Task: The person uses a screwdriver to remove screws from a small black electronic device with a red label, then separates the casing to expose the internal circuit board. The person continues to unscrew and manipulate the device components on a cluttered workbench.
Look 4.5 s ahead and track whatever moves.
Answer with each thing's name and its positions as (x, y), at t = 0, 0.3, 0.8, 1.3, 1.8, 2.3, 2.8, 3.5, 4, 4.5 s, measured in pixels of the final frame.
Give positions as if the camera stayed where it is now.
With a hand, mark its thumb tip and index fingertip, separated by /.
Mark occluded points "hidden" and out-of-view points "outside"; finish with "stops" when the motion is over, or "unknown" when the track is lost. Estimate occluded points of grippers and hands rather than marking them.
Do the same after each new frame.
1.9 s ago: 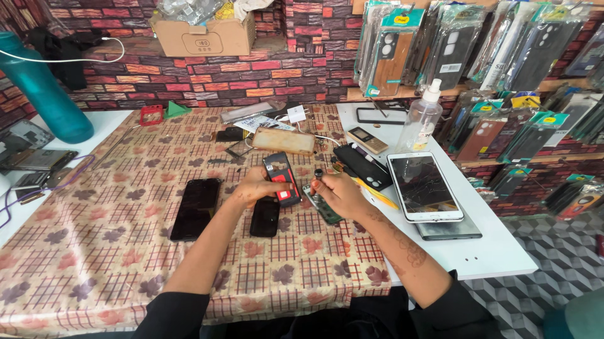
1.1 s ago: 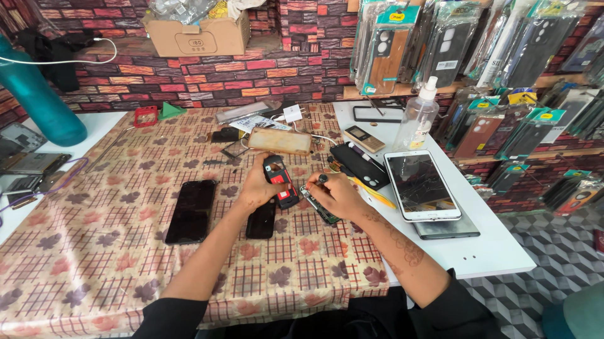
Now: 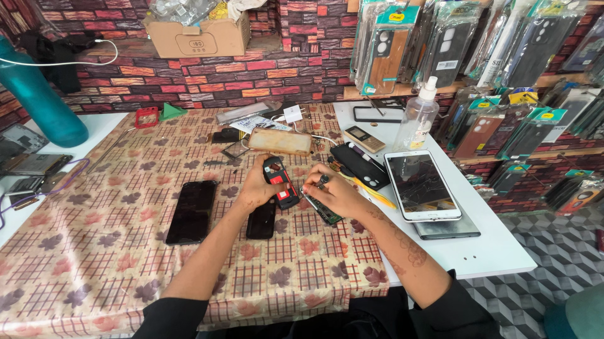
black phone housing with red label: (280, 183) (281, 182) (281, 182) (283, 181) (285, 175) (279, 171) (276, 167) (269, 166) (281, 168) (280, 168)
small screwdriver: (321, 182) (321, 174) (317, 178) (315, 182) (315, 172) (311, 173) (311, 171) (336, 155) (324, 166) (317, 169)
left hand: (288, 187)/(274, 158) (288, 187)/(275, 159) (289, 186)/(276, 158) (288, 188)/(282, 156) (292, 195)/(293, 167) (287, 195)/(293, 179) (287, 189)/(293, 170) (275, 202)/(280, 165) (290, 192)/(296, 168) (291, 190)/(295, 166)
right hand: (306, 189)/(310, 190) (311, 185)/(319, 164) (312, 180)/(304, 165) (301, 194)/(308, 173) (314, 179)/(321, 165) (306, 183)/(316, 160) (306, 183)/(318, 166) (329, 169)/(341, 144) (315, 177)/(334, 159) (312, 180)/(327, 161)

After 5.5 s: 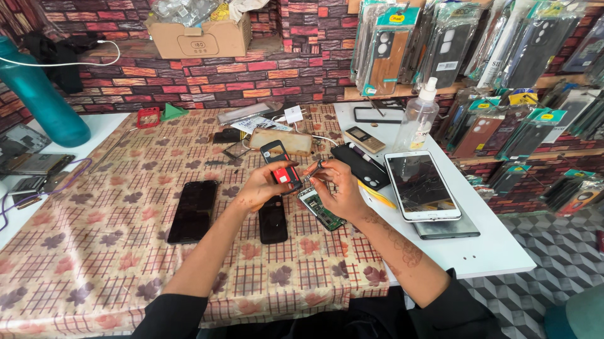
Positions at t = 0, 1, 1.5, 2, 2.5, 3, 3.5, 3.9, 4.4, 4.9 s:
left hand: (289, 187)/(293, 165) (290, 188)/(294, 163) (289, 189)/(293, 165) (289, 190)/(294, 165) (291, 188)/(279, 143) (289, 185)/(287, 162) (291, 184)/(294, 159) (290, 184)/(292, 161) (291, 187)/(293, 161) (295, 193)/(301, 173)

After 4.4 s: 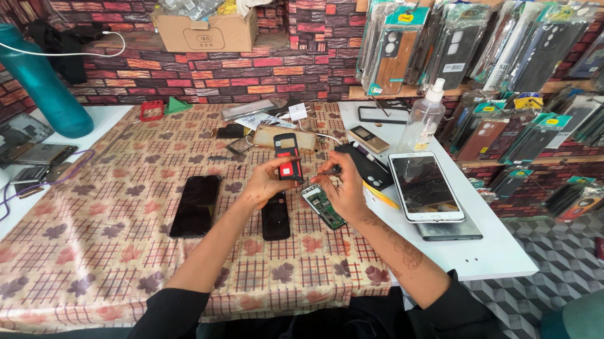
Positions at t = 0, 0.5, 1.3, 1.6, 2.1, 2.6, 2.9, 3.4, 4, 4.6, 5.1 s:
small screwdriver: (329, 171) (319, 170) (318, 170) (316, 170) (316, 174) (321, 167) (316, 172) (318, 174) (316, 177) (315, 175) (321, 172)
left hand: (295, 184)/(298, 159) (299, 191)/(305, 170) (299, 189)/(303, 165) (298, 188)/(302, 165) (296, 189)/(303, 167) (296, 188)/(302, 167) (297, 188)/(302, 167) (299, 188)/(305, 167) (296, 184)/(301, 160) (297, 188)/(303, 164) (298, 189)/(304, 165)
right hand: (314, 178)/(329, 154) (311, 181)/(324, 165) (318, 175)/(326, 161) (310, 188)/(320, 171) (306, 190)/(322, 171) (314, 178)/(329, 158) (315, 179)/(322, 163) (315, 180)/(324, 166) (311, 182)/(318, 172) (313, 185)/(318, 168) (317, 180)/(325, 166)

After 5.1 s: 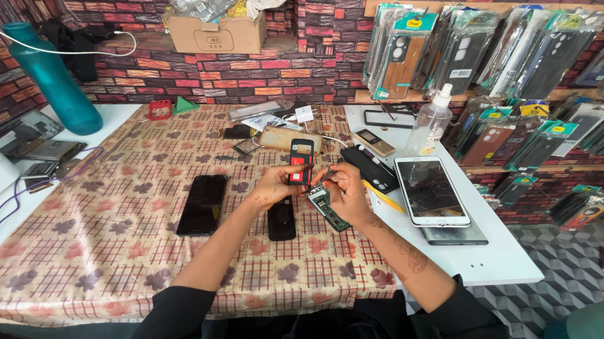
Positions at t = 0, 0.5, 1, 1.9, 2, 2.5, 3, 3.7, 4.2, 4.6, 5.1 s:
black phone housing with red label: (300, 164) (295, 159) (306, 163) (284, 166) (288, 173) (301, 195) (304, 195) (305, 198) (307, 203) stops
small screwdriver: (327, 174) (339, 158) (334, 160) (335, 163) (345, 156) (347, 158) (347, 161) (342, 163) (331, 169) stops
left hand: (304, 190)/(310, 167) (297, 183)/(274, 133) (288, 177)/(291, 163) (276, 150)/(278, 151) (281, 156)/(285, 155) (305, 179)/(310, 173) (305, 180)/(311, 172) (307, 183)/(311, 174) (309, 186)/(314, 176) stops
right hand: (323, 182)/(332, 168) (331, 169)/(350, 149) (326, 172)/(344, 149) (326, 175)/(338, 156) (333, 166)/(353, 151) (337, 167)/(360, 154) (335, 171)/(359, 159) (332, 172)/(354, 159) (325, 174)/(341, 165) (329, 174)/(339, 167) (331, 175)/(342, 165)

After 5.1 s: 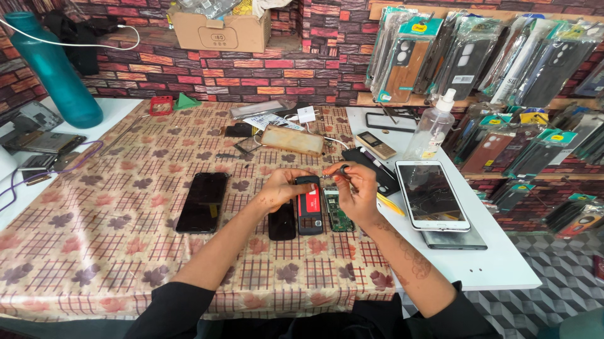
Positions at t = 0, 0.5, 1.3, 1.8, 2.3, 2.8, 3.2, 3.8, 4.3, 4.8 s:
small screwdriver: (338, 171) (334, 171) (338, 168) (356, 158) (344, 165) (339, 173) (337, 175) (340, 173) stops
right hand: (335, 176)/(347, 167) (331, 180)/(345, 172) (329, 176)/(346, 164) (348, 166)/(371, 152) (338, 174)/(354, 161) (336, 176)/(347, 169) (334, 177)/(342, 170) (335, 179)/(349, 171) (334, 179)/(348, 170) (336, 178)/(350, 167)

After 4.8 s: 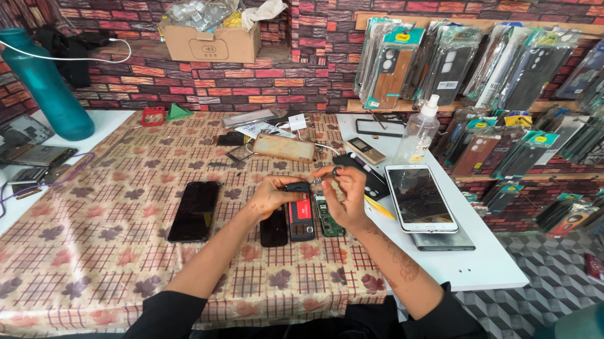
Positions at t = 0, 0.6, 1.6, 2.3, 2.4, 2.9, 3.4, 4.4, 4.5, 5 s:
black phone housing with red label: (301, 211) (301, 210) (299, 189) (305, 184) (302, 181) (301, 178) (300, 181) (292, 162) (291, 164) (298, 198)
small screwdriver: (328, 174) (330, 174) (339, 160) (326, 176) hidden hidden hidden (326, 198) (326, 196) (334, 198)
left hand: (302, 198)/(307, 185) (303, 197)/(307, 185) (288, 177)/(287, 167) (275, 174)/(274, 165) (273, 177)/(273, 169) (276, 181)/(278, 174) (278, 189)/(281, 178) (294, 176)/(292, 168) (297, 180)/(293, 170) (304, 190)/(290, 166)
right hand: (325, 184)/(338, 172) (323, 179)/(339, 168) (327, 165)/(333, 153) (329, 189)/(320, 182) (328, 186)/(320, 179) (328, 188)/(319, 181) (327, 189)/(313, 188) (313, 207)/(329, 181) (317, 204)/(326, 183) (322, 205)/(345, 178)

